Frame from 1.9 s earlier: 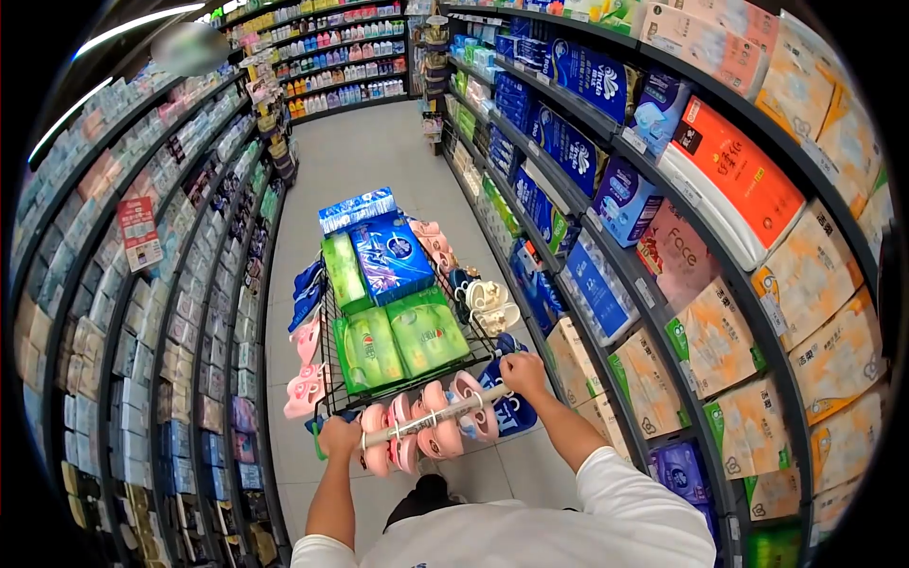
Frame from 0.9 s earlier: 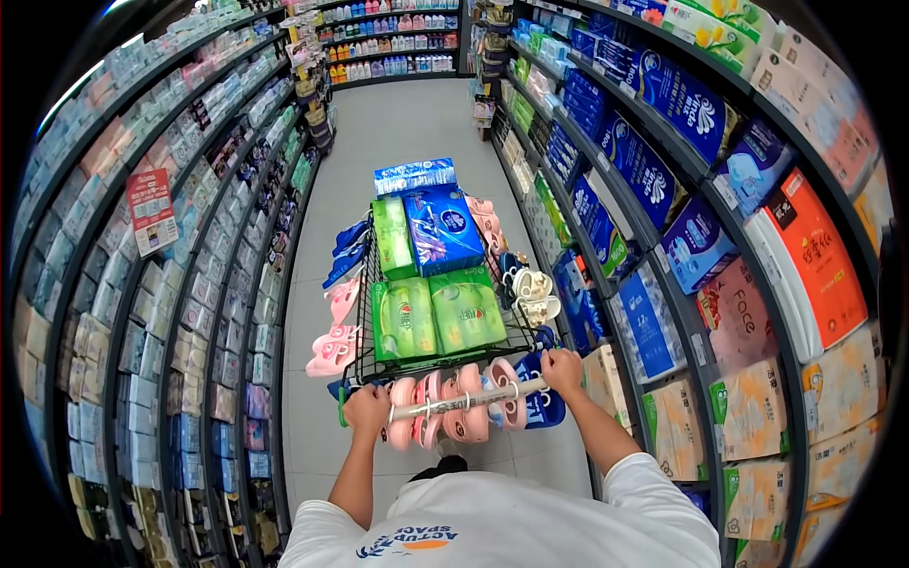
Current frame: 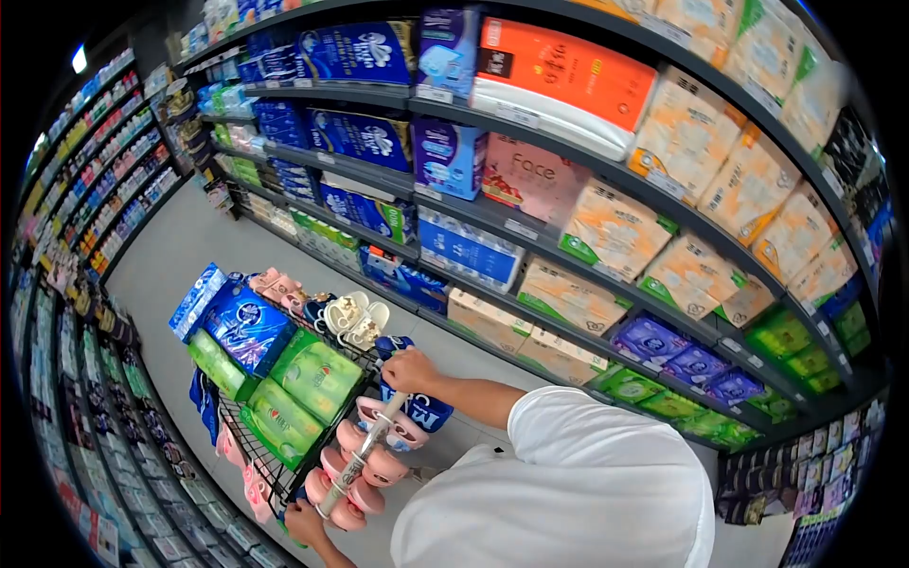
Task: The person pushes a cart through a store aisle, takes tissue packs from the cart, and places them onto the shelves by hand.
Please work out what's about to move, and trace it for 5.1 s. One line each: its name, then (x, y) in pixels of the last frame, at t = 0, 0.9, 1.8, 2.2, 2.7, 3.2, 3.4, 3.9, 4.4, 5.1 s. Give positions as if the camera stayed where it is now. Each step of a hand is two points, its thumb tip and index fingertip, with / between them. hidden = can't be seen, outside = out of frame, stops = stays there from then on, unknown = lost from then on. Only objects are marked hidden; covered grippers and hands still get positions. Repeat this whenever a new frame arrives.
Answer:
wire shopping cart: (291, 390) (384, 464) (511, 520) (552, 540) (589, 553) (587, 565) (600, 564) (609, 559) (605, 553) (582, 551)
left hand: (298, 502)/(299, 509) outside outside outside (695, 566)/(696, 565) (718, 526)/(716, 527) (724, 504)/(721, 509) (696, 551)/(690, 554) outside outside
right hand: (388, 372)/(394, 376) (519, 480)/(522, 480) (650, 494)/(650, 494) (676, 483)/(679, 481) (690, 464)/(692, 457) (682, 468)/(679, 459) (710, 494)/(708, 490) (718, 476)/(716, 476) (689, 452)/(685, 454) (631, 433)/(620, 444)

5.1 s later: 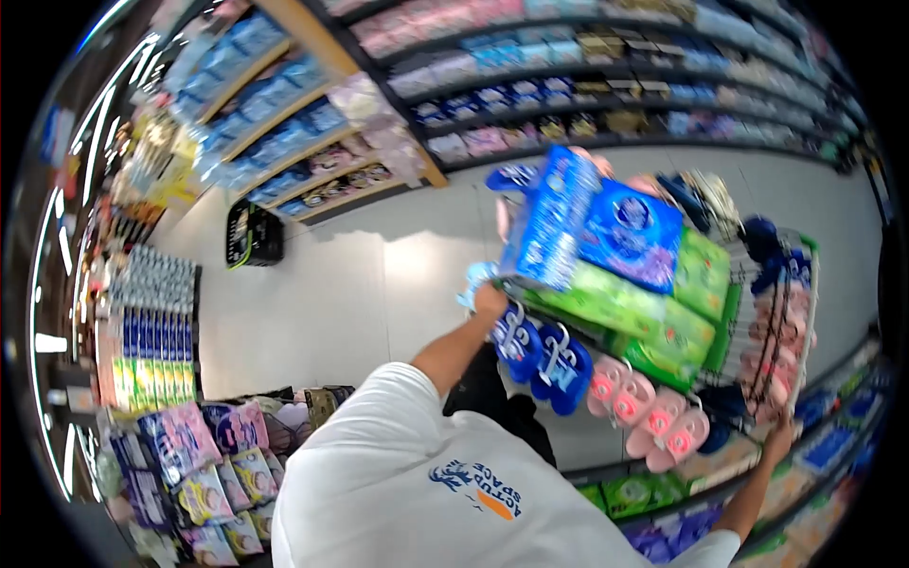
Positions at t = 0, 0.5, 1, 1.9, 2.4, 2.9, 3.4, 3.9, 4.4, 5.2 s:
wire shopping cart: (660, 298) (686, 287) (690, 301) (721, 330) stops
blue Vinda tissue pack: (551, 219) (551, 219) (551, 219) (625, 254) (627, 257) hidden hidden hidden hidden hidden
left hand: (498, 288)/(496, 286) (535, 323)/(529, 319) (572, 347)/(564, 353) (591, 217)/(614, 196) (609, 218)/(639, 198) unknown
right hand: (781, 424)/(785, 407) (580, 369)/(588, 356) (584, 374)/(596, 375) (593, 327)/(631, 338) (609, 328)/(625, 331) unknown

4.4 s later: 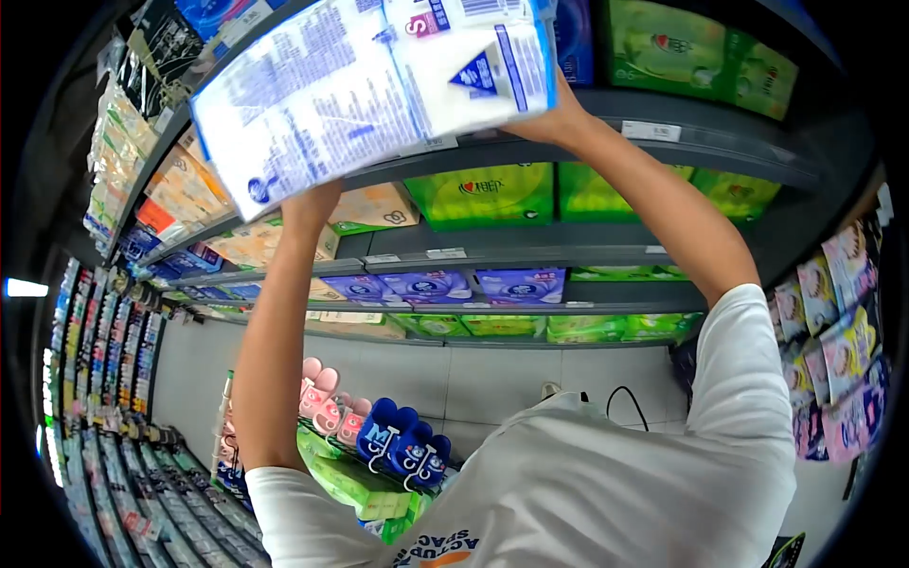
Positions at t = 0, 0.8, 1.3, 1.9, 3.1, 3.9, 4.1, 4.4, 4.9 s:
blue Vinda tissue pack: (376, 92) (425, 64) (419, 61) stops
blue Vinda tissue pack: (338, 532) (338, 532) (338, 532) (338, 532) (335, 524) (206, 548) (200, 532) (209, 485) (184, 294)
left hand: (346, 152)/(329, 128) (397, 97)/(389, 89) (394, 97)/(351, 76) (405, 382)/(408, 389) (342, 555)/(344, 552) outside outside/(201, 567) (204, 532)/(207, 516) (150, 388)/(155, 326)
right hand: (465, 104)/(466, 52) (477, 81)/(469, 49) (465, 79)/(489, 69) (396, 343)/(397, 343) (352, 517)/(361, 514) (232, 545)/(228, 527) (217, 528)/(219, 518) (225, 490)/(231, 483) (274, 364)/(270, 196)

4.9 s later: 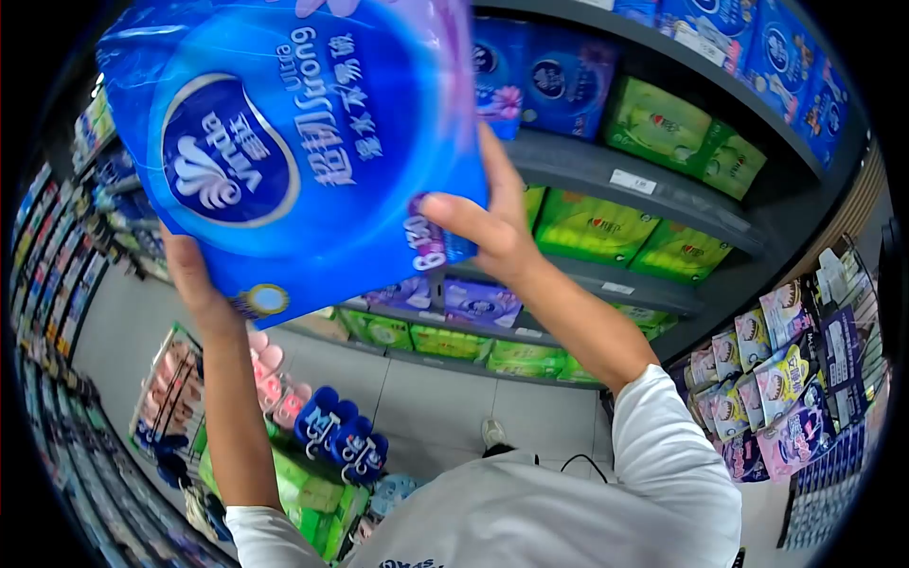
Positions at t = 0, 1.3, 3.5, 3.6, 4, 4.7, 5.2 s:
wire shopping cart: (270, 461) (270, 461) (270, 461) (270, 461) (257, 467) (270, 468) (303, 473)
blue Vinda tissue pack: (298, 142) (578, 93) (567, 111) stops
left hand: (167, 238)/(192, 187) (564, 95)/(534, 82) outside (457, 558)/(451, 562) (349, 551)/(331, 548) (392, 550)/(357, 545) (455, 536)/(417, 536)
right hand: (422, 210)/(438, 105) (607, 113)/(607, 113) (504, 375)/(502, 372) (435, 364)/(438, 364) (354, 488)/(346, 481) (406, 500)/(379, 482) (469, 478)/(428, 467)

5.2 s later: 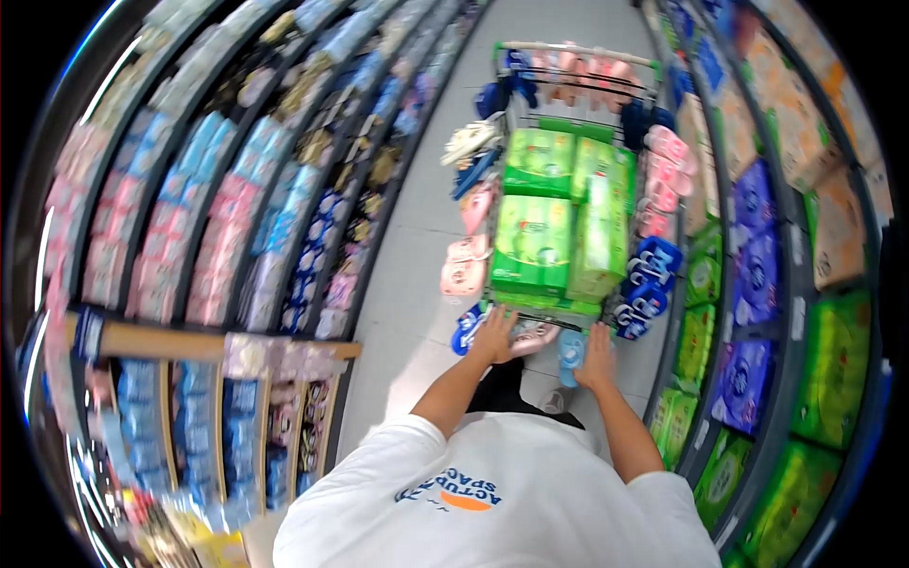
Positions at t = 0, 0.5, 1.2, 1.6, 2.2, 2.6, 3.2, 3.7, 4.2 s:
wire shopping cart: (565, 192) (574, 236) (577, 297) (575, 320) (583, 324) stops
green tissue pack: (599, 239) (599, 239) (599, 239) (599, 239) (594, 332) (589, 334) (668, 318) (852, 301) hidden
left hand: (511, 349)/(513, 310) (517, 405)/(513, 372) (504, 461)/(508, 430) (503, 467)/(503, 446) (574, 453)/(560, 416) (586, 445)/(583, 402) (653, 474)/(653, 386) unknown
right hand: (580, 368)/(597, 326) (585, 426)/(594, 392) (587, 472)/(592, 451) (583, 473)/(599, 454) (602, 444)/(614, 426) (606, 427)/(604, 414) (695, 474)/(693, 435) unknown

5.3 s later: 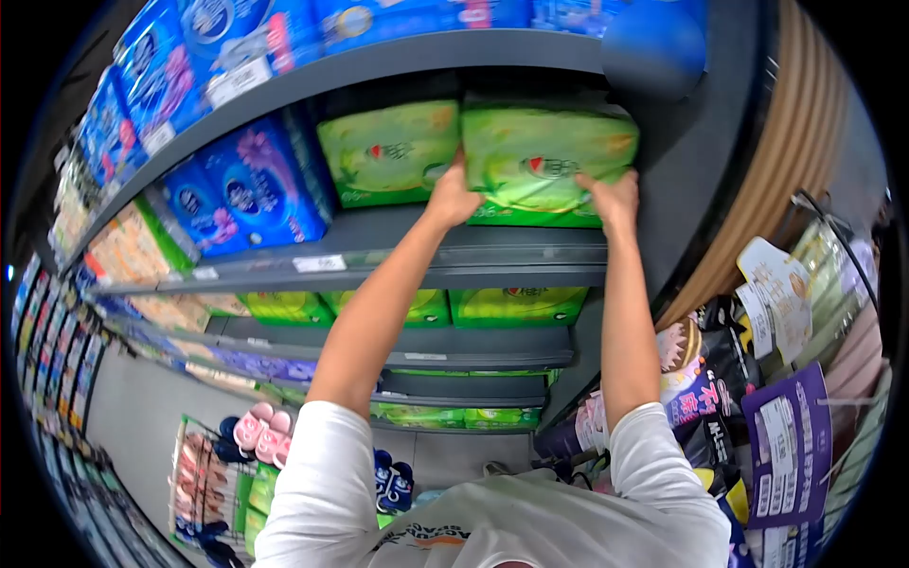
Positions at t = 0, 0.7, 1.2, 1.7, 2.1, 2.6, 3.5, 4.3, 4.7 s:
green tissue pack: (548, 160) (531, 172) stops
green tissue pack: (336, 567) (336, 567) (336, 567) outside outside (245, 533) (306, 201) (377, 188) (383, 191)
left hand: (481, 195)/(468, 146) (348, 443)/(326, 428) outside outside outside outside (272, 260)/(257, 242) (329, 217)/(311, 197) (364, 220)/(361, 194)
right hand: (582, 179)/(618, 173) (332, 385)/(329, 378) (348, 541)/(347, 530) (349, 561)/(363, 545) (338, 563)/(350, 560) (285, 541)/(280, 526) (375, 219)/(402, 173) (442, 201)/(454, 172) (417, 216)/(430, 187)

